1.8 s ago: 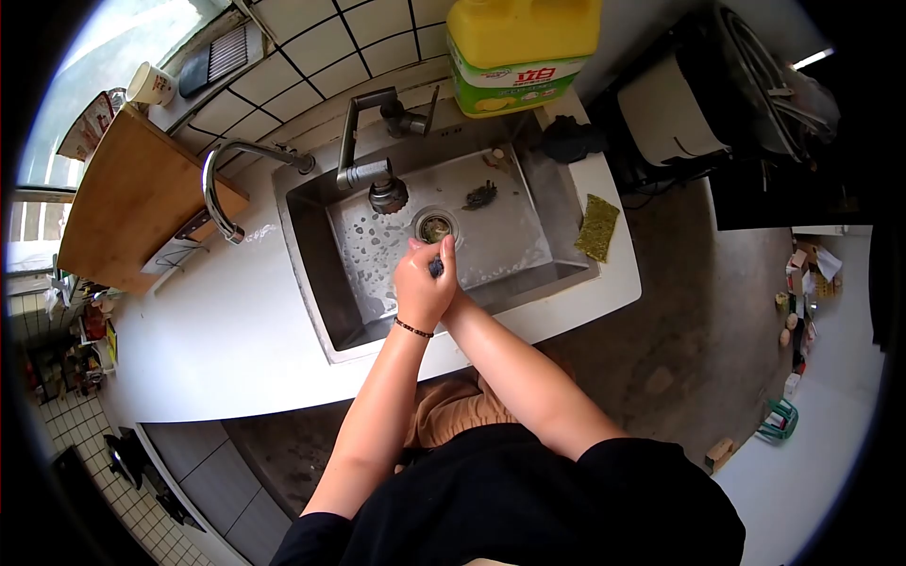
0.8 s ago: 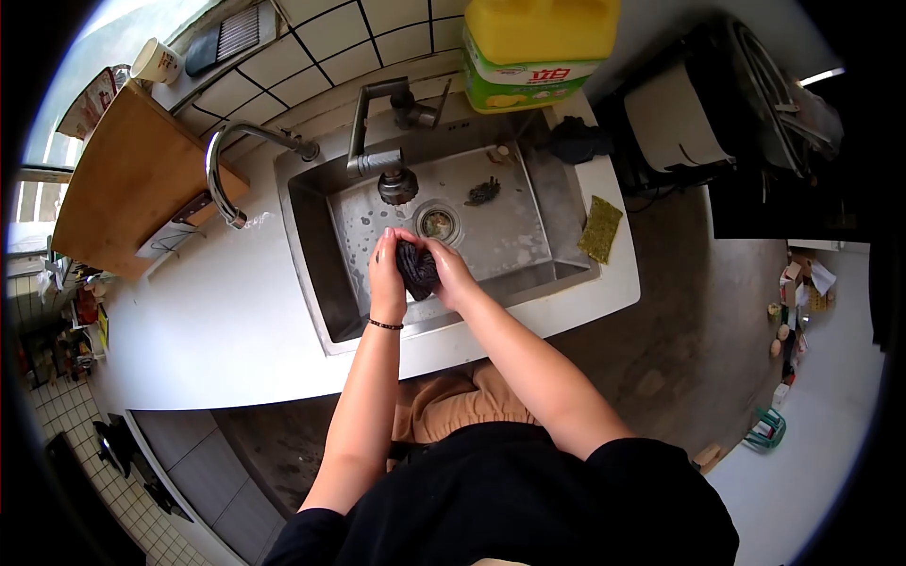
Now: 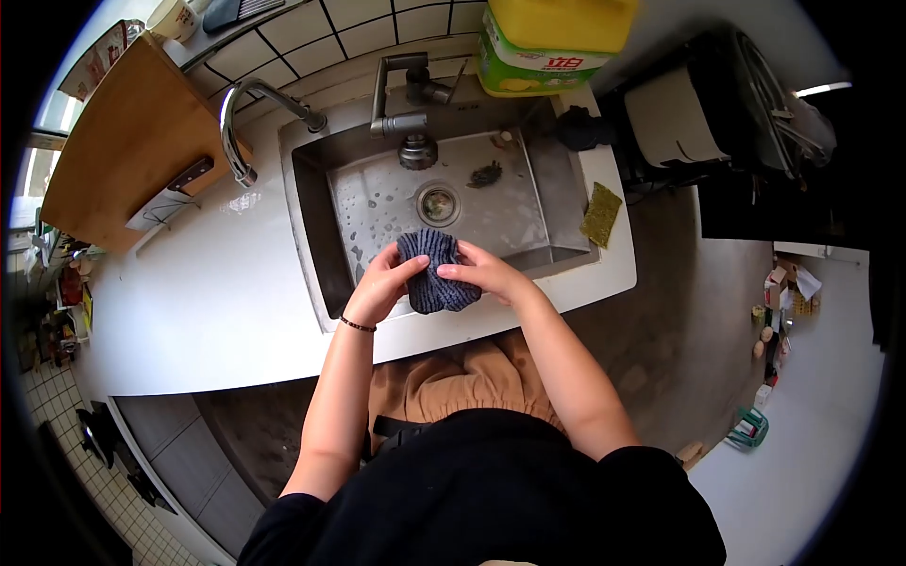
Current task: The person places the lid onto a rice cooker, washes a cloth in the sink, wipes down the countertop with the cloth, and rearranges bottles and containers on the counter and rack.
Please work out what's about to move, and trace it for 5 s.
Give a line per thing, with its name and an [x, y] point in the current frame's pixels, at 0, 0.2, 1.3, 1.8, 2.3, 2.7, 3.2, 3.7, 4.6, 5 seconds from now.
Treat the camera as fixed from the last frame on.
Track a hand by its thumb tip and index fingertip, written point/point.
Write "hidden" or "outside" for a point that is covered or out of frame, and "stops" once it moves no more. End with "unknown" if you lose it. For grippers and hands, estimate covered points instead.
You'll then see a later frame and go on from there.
dark blue striped cloth: [436, 272] [435, 272] [555, 302] [460, 326] [299, 347] [285, 278] [219, 362] [264, 249] [179, 273] [248, 252]
left hand: [421, 254]/[424, 246] [426, 258]/[429, 252] [477, 377]/[486, 372] [425, 408]/[438, 402] [331, 460]/[341, 453] [296, 471]/[305, 464] [235, 439]/[245, 433] [185, 390]/[190, 386] [156, 315]/[147, 300] [157, 316]/[148, 300]
right hand: [439, 269]/[431, 249] [457, 267]/[453, 242] [554, 323]/[556, 293] [459, 351]/[439, 321] [286, 359]/[265, 326] [268, 277]/[256, 254] [216, 380]/[198, 361] [252, 243]/[244, 219] [174, 276]/[165, 255] [243, 244]/[245, 220]

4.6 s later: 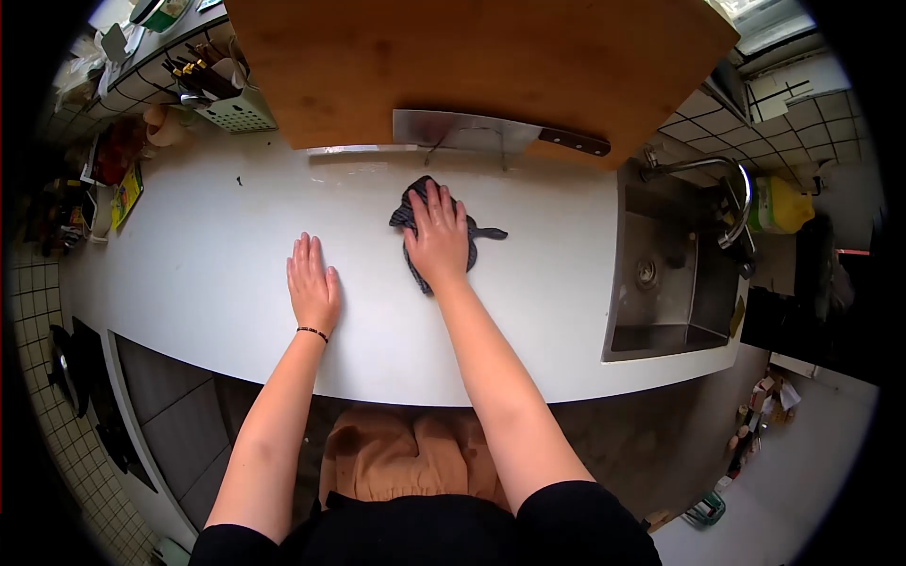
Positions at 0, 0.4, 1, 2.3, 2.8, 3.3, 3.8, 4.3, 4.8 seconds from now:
dark blue striped cloth: [429, 231] [558, 256] [560, 196] [518, 307] [470, 331] [611, 326] [608, 343] [608, 214] [601, 313]
left hand: [328, 269]/[314, 239] [326, 270]/[314, 238] [325, 268]/[316, 235] [325, 267]/[316, 237] [325, 262]/[316, 236] [458, 341]/[461, 312] [517, 343]/[527, 311] stops
right hand: [407, 229]/[415, 194] [549, 242]/[571, 222] [546, 165]/[557, 154] [503, 314]/[506, 278] [448, 338]/[443, 309] [610, 323]/[618, 300] [585, 347]/[601, 321] [596, 229]/[607, 206] [589, 333]/[596, 306]

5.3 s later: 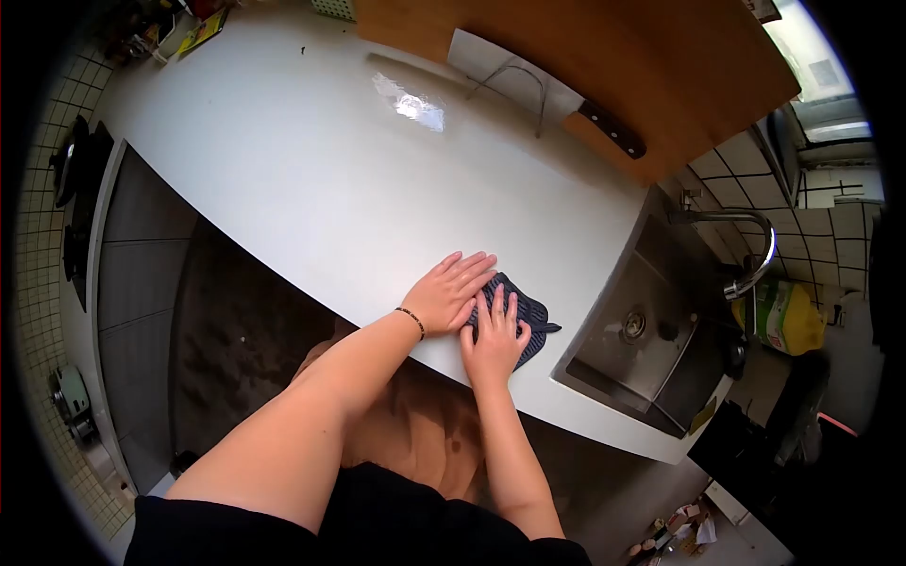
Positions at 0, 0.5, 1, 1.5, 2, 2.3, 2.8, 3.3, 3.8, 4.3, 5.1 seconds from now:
dark blue striped cloth: [512, 316] [492, 308] [308, 216] [400, 108] [310, 150] [356, 65] [284, 108] [255, 68] [357, 96] [202, 193] [217, 130]
left hand: [469, 300]/[491, 269] [449, 296]/[463, 260] [261, 222]/[261, 190] [222, 169]/[227, 143] [222, 170]/[227, 143] [222, 170]/[228, 142] [223, 171]/[230, 144] [222, 170]/[229, 144] [219, 169]/[226, 140] [148, 175]/[156, 151] [158, 218]/[159, 195]
right hand: [471, 323]/[483, 293] [458, 323]/[458, 285] [275, 234]/[272, 198] [375, 95]/[405, 83] [295, 167]/[300, 134] [337, 62]/[355, 44] [273, 120]/[276, 95] [239, 72]/[243, 56] [346, 92]/[361, 76] [191, 207]/[188, 182] [205, 135]/[209, 113]

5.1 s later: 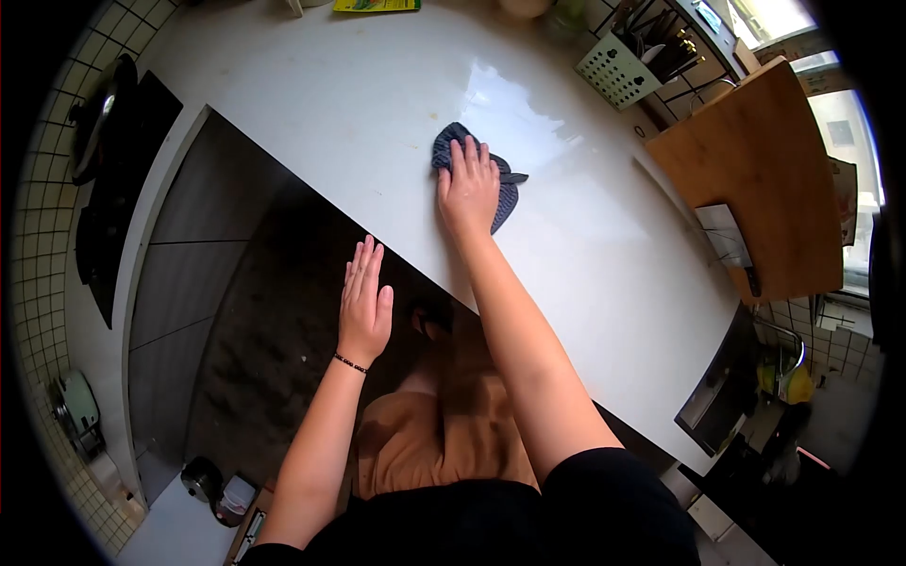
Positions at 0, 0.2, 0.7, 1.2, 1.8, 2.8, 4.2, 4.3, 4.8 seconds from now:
dark blue striped cloth: [474, 175] [426, 235] [557, 166] [395, 169] [306, 123] [334, 38] [445, 35] [422, 51] [517, 159]
left hand: [386, 286]/[380, 246] [367, 277]/[359, 237] [358, 275]/[352, 234] [307, 189]/[307, 155] [290, 146]/[290, 117] [326, 58]/[328, 32] [437, 51]/[439, 25] [410, 68]/[410, 40] [513, 177]/[531, 147]
right hand: [444, 170]/[459, 142] [399, 243]/[397, 209] [537, 153]/[552, 135] [375, 186]/[371, 151] [283, 133]/[286, 106] [326, 53]/[337, 35] [439, 48]/[450, 34] [413, 65]/[424, 45] [511, 184]/[528, 166]

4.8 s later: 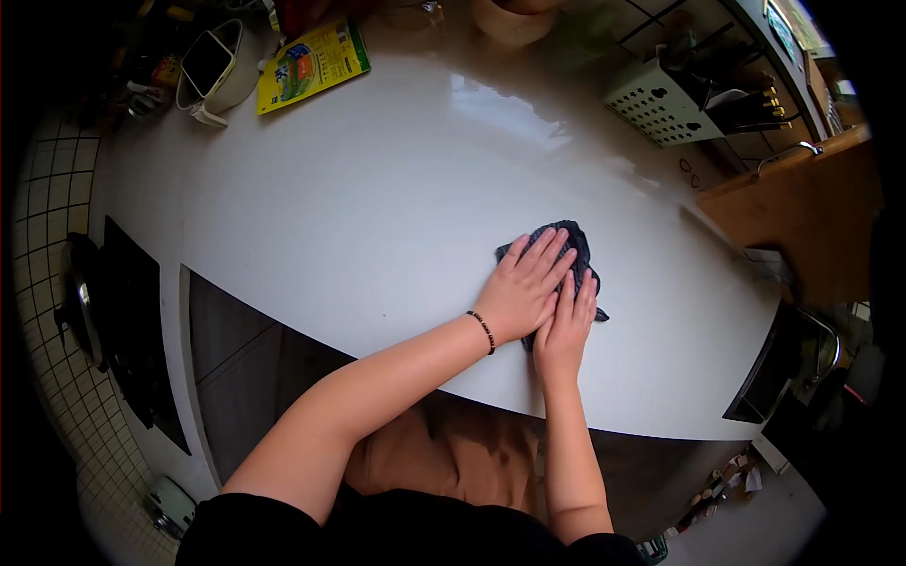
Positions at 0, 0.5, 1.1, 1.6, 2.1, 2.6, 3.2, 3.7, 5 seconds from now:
dark blue striped cloth: [555, 269] [536, 345] [317, 263] [185, 216] [204, 254] [173, 200] [295, 236] [287, 188] [282, 214]
yellow spout pouch: [311, 65] [311, 65] [311, 65] [311, 65] [311, 65] [311, 65] [311, 65] [311, 65] [263, 24]
left hand: [555, 294]/[570, 252] [532, 372]/[557, 344] [308, 274]/[318, 249] [168, 220]/[168, 198] [196, 259]/[181, 232] [169, 202]/[156, 186] [288, 262]/[283, 211] [283, 202]/[280, 159] outside
right hand: [553, 302]/[570, 274] [506, 388]/[531, 375] [313, 290]/[323, 278] [190, 226]/[186, 216] [211, 261]/[203, 245] [168, 202]/[166, 194] [299, 269]/[299, 244] [293, 207]/[290, 182] [250, 70]/[249, 52]

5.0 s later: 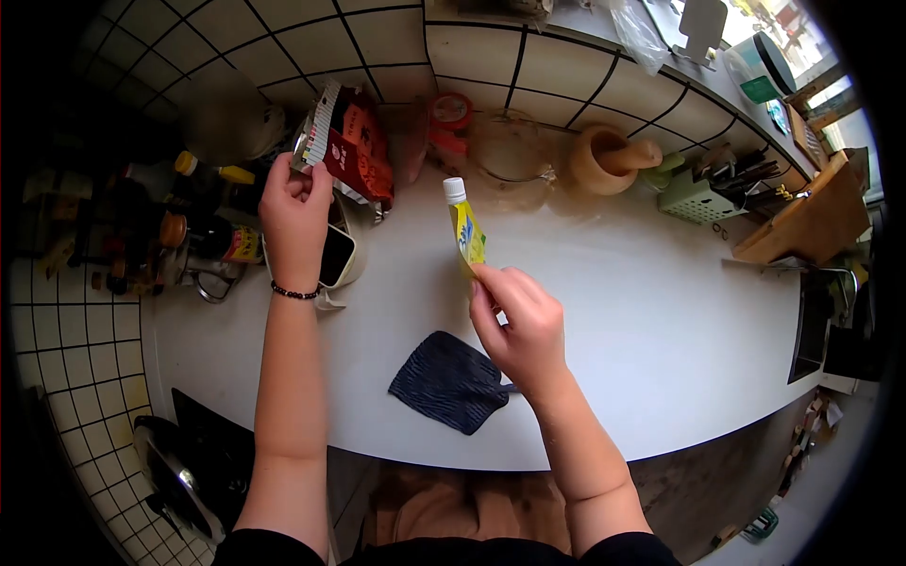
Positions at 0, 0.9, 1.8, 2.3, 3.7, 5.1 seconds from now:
dark blue striped cloth: [449, 382] [449, 382] [449, 382] [449, 382] [444, 367] [360, 266]
yellow spout pouch: [467, 235] [367, 139] [354, 146] [374, 164] stops
red and silver seasoning bag: [347, 144] [345, 157] [317, 151] [365, 161] stops
cream seasoning box with handle: [337, 258] [337, 258] [337, 258] [337, 258] [313, 245] [288, 374]
smartphone in pale case: [335, 255] [335, 255] [335, 255] [335, 255] [312, 242] [279, 382]
left hand: [320, 164]/[309, 159] [369, 183]/[348, 178] [356, 183]/[345, 202] [354, 214]/[354, 237] [314, 303]/[319, 304] [268, 436]/[272, 408]
right hand: [476, 290]/[475, 273] [377, 208]/[367, 166] [393, 194]/[393, 148] [449, 193]/[464, 183] [426, 398]/[414, 362] [332, 285]/[330, 242]

